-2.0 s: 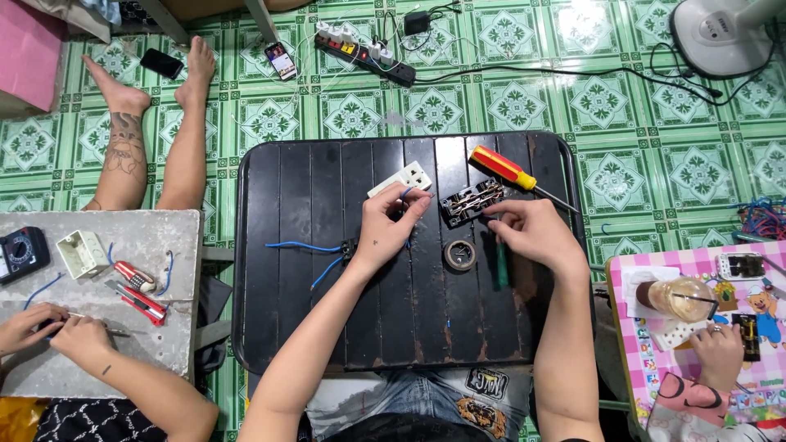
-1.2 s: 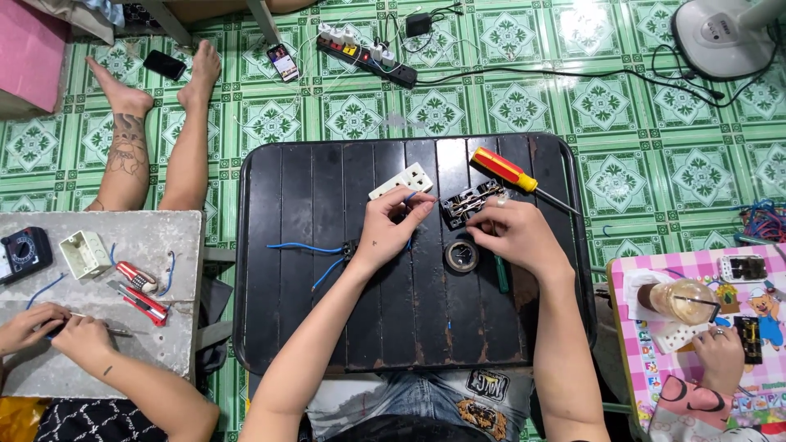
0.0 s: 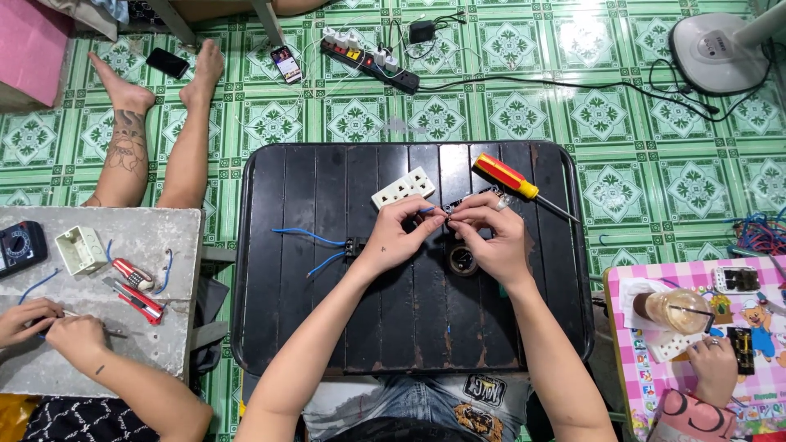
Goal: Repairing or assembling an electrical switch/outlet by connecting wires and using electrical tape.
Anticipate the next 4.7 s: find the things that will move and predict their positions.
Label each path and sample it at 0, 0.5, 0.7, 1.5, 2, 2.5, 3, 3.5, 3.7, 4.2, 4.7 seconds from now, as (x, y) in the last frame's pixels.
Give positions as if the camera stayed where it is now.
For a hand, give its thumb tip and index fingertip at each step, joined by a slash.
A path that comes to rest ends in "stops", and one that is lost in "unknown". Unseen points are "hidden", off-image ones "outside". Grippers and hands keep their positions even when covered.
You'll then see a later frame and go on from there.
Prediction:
short blue wire piece: (426, 211) (425, 211) (425, 211) (427, 214) (427, 214) (422, 213) (418, 219) (422, 223) stops
left hand: (443, 219)/(443, 217) (441, 218)/(442, 216) (442, 220)/(443, 216) (443, 221)/(444, 217) (441, 221)/(443, 219) (445, 225)/(444, 208) (447, 232)/(445, 204) stops
right hand: (453, 218)/(453, 215) (458, 223)/(465, 219) (457, 221)/(471, 202) (455, 221)/(462, 204) (454, 224)/(458, 208) (454, 224)/(457, 208) (455, 227)/(459, 212) (456, 236)/(460, 194) (457, 234)/(460, 197) (455, 232)/(459, 209) (453, 227)/(460, 220)

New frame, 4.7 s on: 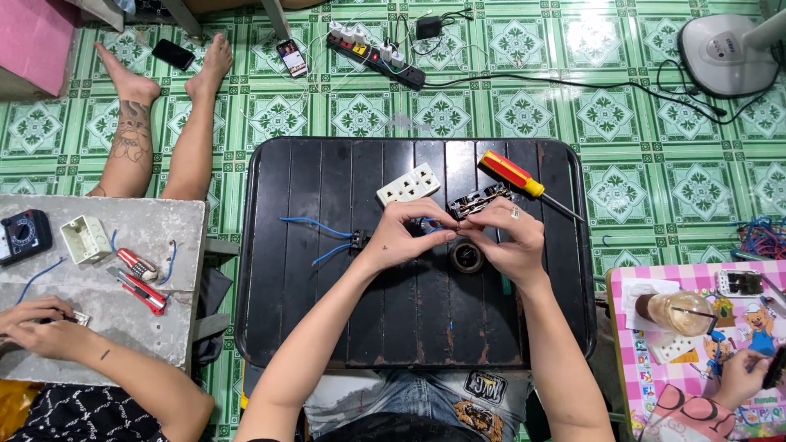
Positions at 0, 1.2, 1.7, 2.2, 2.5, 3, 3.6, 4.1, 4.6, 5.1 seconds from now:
short blue wire piece: (429, 223) (409, 216) (413, 217) (417, 219) (429, 229) (431, 229) (439, 226) stops
right hand: (458, 224)/(467, 217) (459, 228)/(475, 196) (455, 227)/(459, 221) (455, 228)/(457, 229) (457, 229)/(458, 230) (462, 223)/(460, 228) stops

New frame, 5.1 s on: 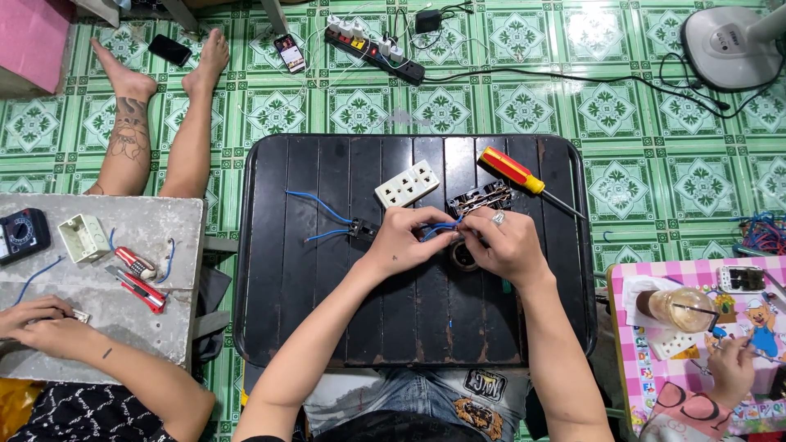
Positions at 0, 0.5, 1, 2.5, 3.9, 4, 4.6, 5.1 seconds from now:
short blue wire piece: (440, 226) (436, 224) (436, 223) (450, 233) (441, 227) (441, 227) (431, 230) (422, 232)
left hand: (449, 232)/(453, 225) (453, 231)/(452, 220) (455, 230)/(454, 221) (440, 215)/(456, 222) (449, 223)/(456, 220) (448, 222)/(454, 221) (449, 229)/(463, 231) (450, 221)/(455, 218)
right hand: (465, 220)/(464, 223) (464, 221)/(463, 223) (465, 221)/(465, 224) (460, 223)/(483, 180) (463, 221)/(486, 187) (463, 220)/(487, 184) (465, 232)/(487, 172) (464, 223)/(496, 171)

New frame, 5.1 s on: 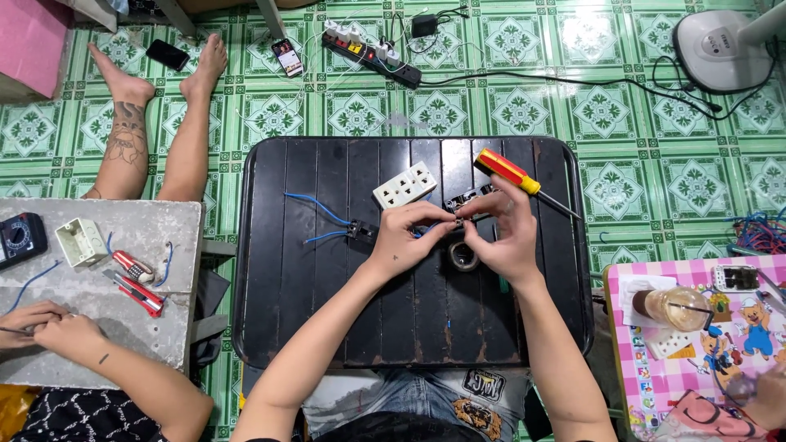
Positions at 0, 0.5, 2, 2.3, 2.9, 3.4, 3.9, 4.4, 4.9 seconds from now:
left hand: (449, 221)/(454, 218) (451, 227)/(451, 219) (453, 233)/(455, 226) (453, 229)/(458, 221) (445, 217)/(453, 211) (450, 224)/(455, 210) (448, 220)/(457, 218) (446, 215)/(447, 203) (442, 216)/(449, 195)
right hand: (463, 223)/(494, 172) (464, 220)/(463, 212) (461, 224)/(465, 232) (463, 223)/(465, 230) (458, 220)/(462, 212) (467, 217)/(463, 226) (461, 222)/(461, 223) (457, 220)/(460, 199) (458, 217)/(457, 215)

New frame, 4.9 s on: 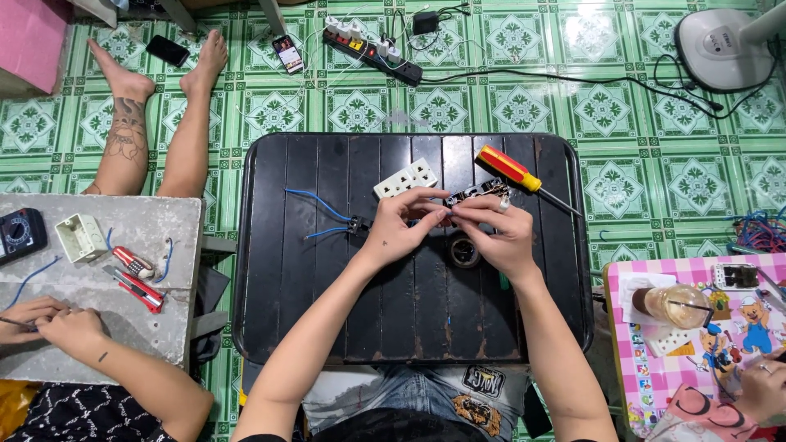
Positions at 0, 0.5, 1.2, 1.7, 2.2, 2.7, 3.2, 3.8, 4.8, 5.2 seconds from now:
black switch block with blue wires: (359, 226) (336, 226) (368, 238) (371, 236) (381, 236) (354, 223) stops
short blue wire piece: (413, 226) (413, 231) (415, 237) (391, 314) (417, 251) (433, 250) (431, 251) (432, 254) (433, 242) (439, 264)
left hand: (441, 212)/(448, 191) (420, 219)/(409, 219) (406, 261)/(405, 262) (388, 278)/(389, 277) (425, 195)/(427, 189) (427, 193)/(430, 188) (425, 193)/(428, 188) (428, 196)/(429, 191) (435, 212)/(432, 190) (438, 221)/(429, 205)
right hand: (457, 213)/(456, 211) (455, 211)/(457, 208) (456, 221)/(458, 213) (460, 219)/(463, 213) (464, 229)/(462, 219) (467, 231)/(460, 216) (482, 237)/(476, 231) (467, 254)/(460, 251) (486, 194)/(484, 193) (459, 202)/(465, 201)

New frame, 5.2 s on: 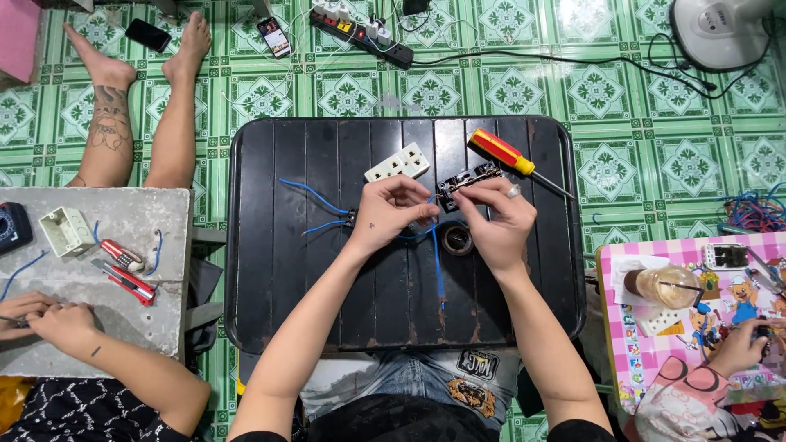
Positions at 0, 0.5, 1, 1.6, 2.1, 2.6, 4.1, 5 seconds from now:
short blue wire piece: (437, 253) (441, 250) (433, 247) (436, 249) (433, 247) (435, 244) (427, 242) (425, 235)
left hand: (436, 210)/(427, 193) (439, 215)/(430, 191) (441, 215)/(433, 194) (444, 218)/(435, 196) (443, 215)/(433, 193) (445, 211)/(439, 194) (438, 199)/(438, 189) (435, 194)/(440, 185)
right hand: (457, 190)/(463, 189) (447, 202)/(449, 195) (445, 206)/(453, 193) (441, 211)/(444, 205) (459, 203)/(459, 196) (457, 203)/(455, 195) (461, 199)/(454, 190) (465, 196)/(460, 187)

